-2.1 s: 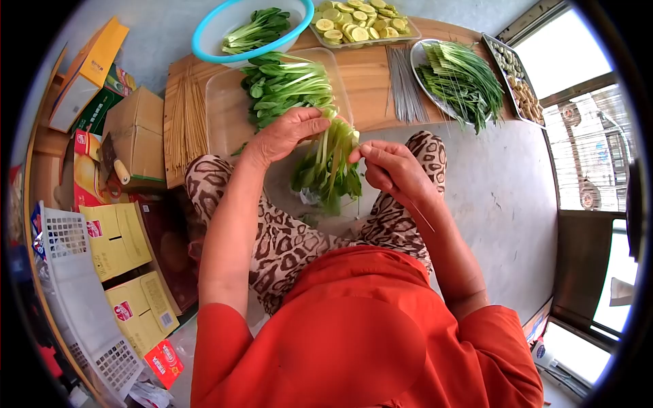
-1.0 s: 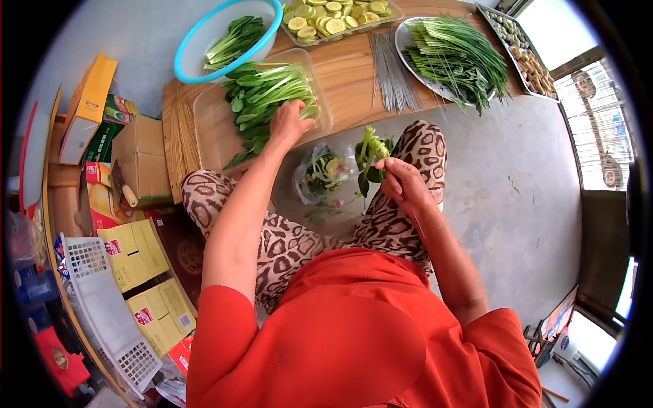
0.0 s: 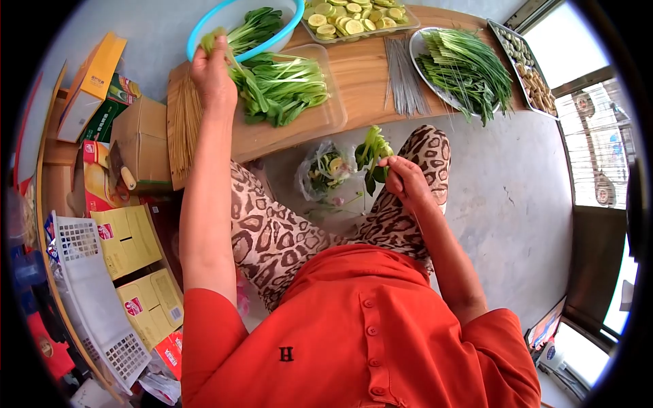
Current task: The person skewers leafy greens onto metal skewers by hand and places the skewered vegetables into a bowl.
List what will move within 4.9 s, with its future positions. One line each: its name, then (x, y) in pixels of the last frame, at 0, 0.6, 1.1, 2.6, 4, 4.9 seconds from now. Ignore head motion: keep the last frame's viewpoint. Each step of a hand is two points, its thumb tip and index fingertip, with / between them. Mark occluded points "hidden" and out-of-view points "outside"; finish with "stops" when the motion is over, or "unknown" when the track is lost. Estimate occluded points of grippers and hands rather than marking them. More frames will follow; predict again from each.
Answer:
metal skewer threaded with leafy greens: (373, 153) (344, 139) (295, 145) (302, 138) (292, 146) (295, 142)
handful of leafy greens: (237, 71) (257, 118) (266, 125) (261, 125) (263, 134) (263, 126)
left hand: (223, 38)/(222, 34) (262, 72)/(260, 71) (277, 92)/(273, 86) (263, 89)/(274, 82) (263, 91)/(267, 88) unknown
right hand: (392, 158)/(381, 165) (371, 147)/(357, 156) (324, 139)/(311, 152) (332, 133)/(320, 146) (319, 145)/(309, 159) unknown

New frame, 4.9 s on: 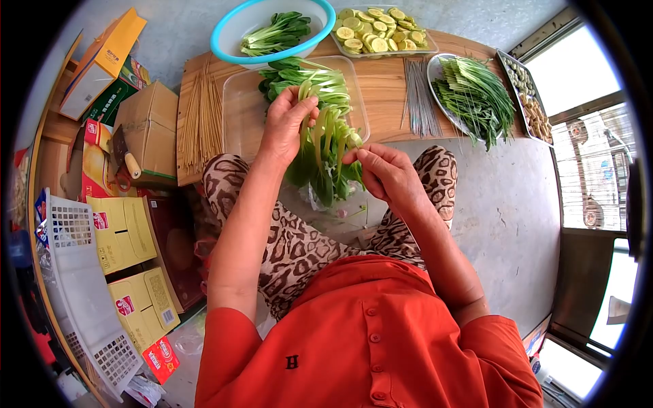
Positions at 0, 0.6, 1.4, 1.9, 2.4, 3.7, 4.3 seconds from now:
metal skewer threaded with leafy greens: (339, 151) (340, 149) (343, 146) (327, 144) (323, 145) (321, 141) (321, 137)
handful of leafy greens: (303, 130) (303, 125) (265, 110) (295, 115) (291, 117) (284, 113) (298, 114)

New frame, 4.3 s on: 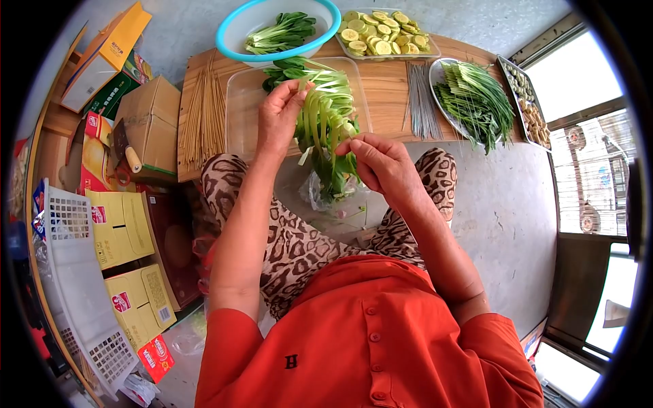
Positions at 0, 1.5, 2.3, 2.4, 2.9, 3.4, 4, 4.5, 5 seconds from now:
metal skewer threaded with leafy greens: (329, 135) (402, 145) (338, 137) (336, 136) (335, 138) (335, 136) (334, 135) (332, 145) (313, 157)
single leafy green stalk: hidden (315, 127) (298, 108) (298, 105) (299, 106) (305, 110) (315, 121) hidden hidden
left hand: (305, 90)/(310, 84) (317, 112)/(322, 109) (298, 85)/(303, 79) (300, 87)/(305, 80) (297, 85)/(311, 81) (306, 89)/(318, 87) (312, 94)/(320, 88) (314, 105)/(323, 95) (308, 121)/(318, 109)
right hand: (357, 141)/(340, 154) (429, 154)/(414, 159) (367, 149)/(354, 162) (366, 148)/(352, 162) (364, 149)/(349, 162) (363, 147)/(347, 160) (363, 145)/(348, 158) (373, 139)/(357, 157) (360, 144)/(346, 162)

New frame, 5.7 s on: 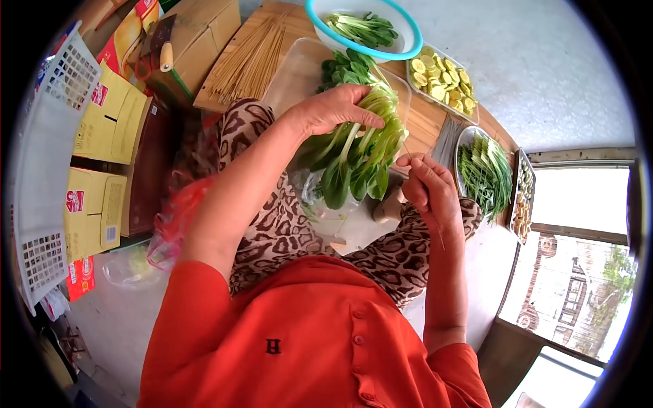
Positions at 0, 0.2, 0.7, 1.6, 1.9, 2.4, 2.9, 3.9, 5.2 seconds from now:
metal skewer threaded with leafy greens: (361, 145) (355, 146) (374, 121) outside outside outside outside (363, 17) (368, 24)
left hand: (385, 119)/(390, 109) (380, 125)/(385, 111) (385, 100)/(391, 82) (365, 43)/(371, 48) (361, 36)/(367, 40) (370, 51)/(375, 55) (369, 45)/(374, 51) (370, 46)/(376, 51) (385, 66)/(388, 71)
right hand: (417, 160)/(401, 164) (412, 159)/(397, 163) (436, 162)/(420, 163) outside outside outside (415, 2)/(412, 4) (352, 28)/(352, 32) (451, 78)/(448, 80)

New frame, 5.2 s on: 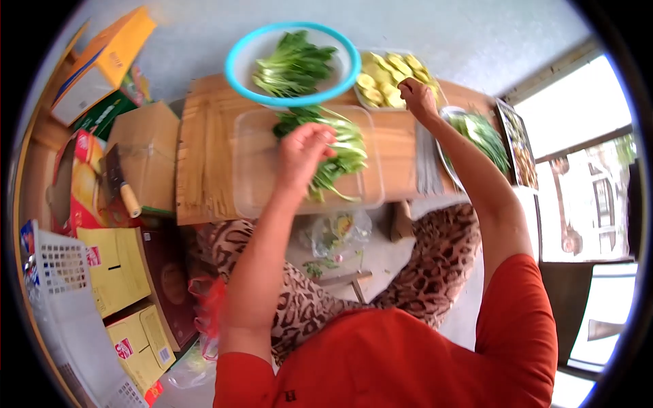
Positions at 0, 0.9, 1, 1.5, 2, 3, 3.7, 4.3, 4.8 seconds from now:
thin metal skewer: hidden hidden hidden (512, 146) (418, 188) (383, 188) (378, 213) (378, 213) (383, 208)
single leafy green stalk: hidden hidden hidden hidden (338, 194) (323, 151) (330, 179) (335, 179) (327, 175)
left hand: (327, 132)/(332, 133) (353, 147)/(354, 146) (351, 147)/(354, 146) (334, 147)/(336, 145) (347, 198)/(352, 193) (321, 148)/(324, 137) (325, 149)/(333, 144) (331, 151)/(339, 148) (320, 147)/(328, 144)
right hand: (401, 85)/(400, 88) (423, 155)/(422, 158) (425, 151)/(424, 157) (517, 127)/(513, 127) (427, 163)/(420, 162) (384, 187)/(370, 187) (378, 207)/(364, 209) (380, 205)/(366, 207) (383, 201)/(371, 204)

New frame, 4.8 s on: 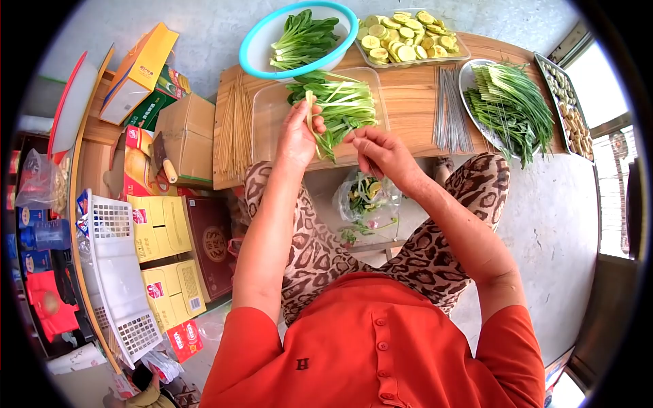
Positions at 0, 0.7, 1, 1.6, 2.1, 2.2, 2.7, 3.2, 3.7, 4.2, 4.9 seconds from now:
thin metal skewer: (360, 149) (363, 155) (362, 153) (358, 149) (354, 129) (345, 100) (362, 129) (356, 142) (358, 140) (358, 141) (372, 134)
single leafy green stalk: (314, 126) (312, 130) (312, 127) (307, 126) (306, 129) (305, 129) (306, 129) (310, 129) (314, 131) (315, 130) (343, 149)
left hand: (302, 102)/(313, 99) (303, 105)/(312, 104) (299, 103)/(310, 100) (294, 102)/(304, 99) (292, 103)/(302, 100) (292, 103)/(302, 101) (294, 103)/(303, 101) (298, 102)/(307, 100) (306, 104)/(316, 101) (308, 105)/(317, 101) (350, 129)/(355, 126)
right hand: (357, 140)/(348, 145) (364, 132)/(362, 134) (366, 139)/(354, 120) (357, 146)/(343, 143) (364, 133)/(356, 133) (371, 126)/(366, 122) (369, 129)/(366, 126) (356, 148)/(344, 139) (358, 146)/(347, 139) (357, 145)/(346, 138) (370, 135)/(361, 132)

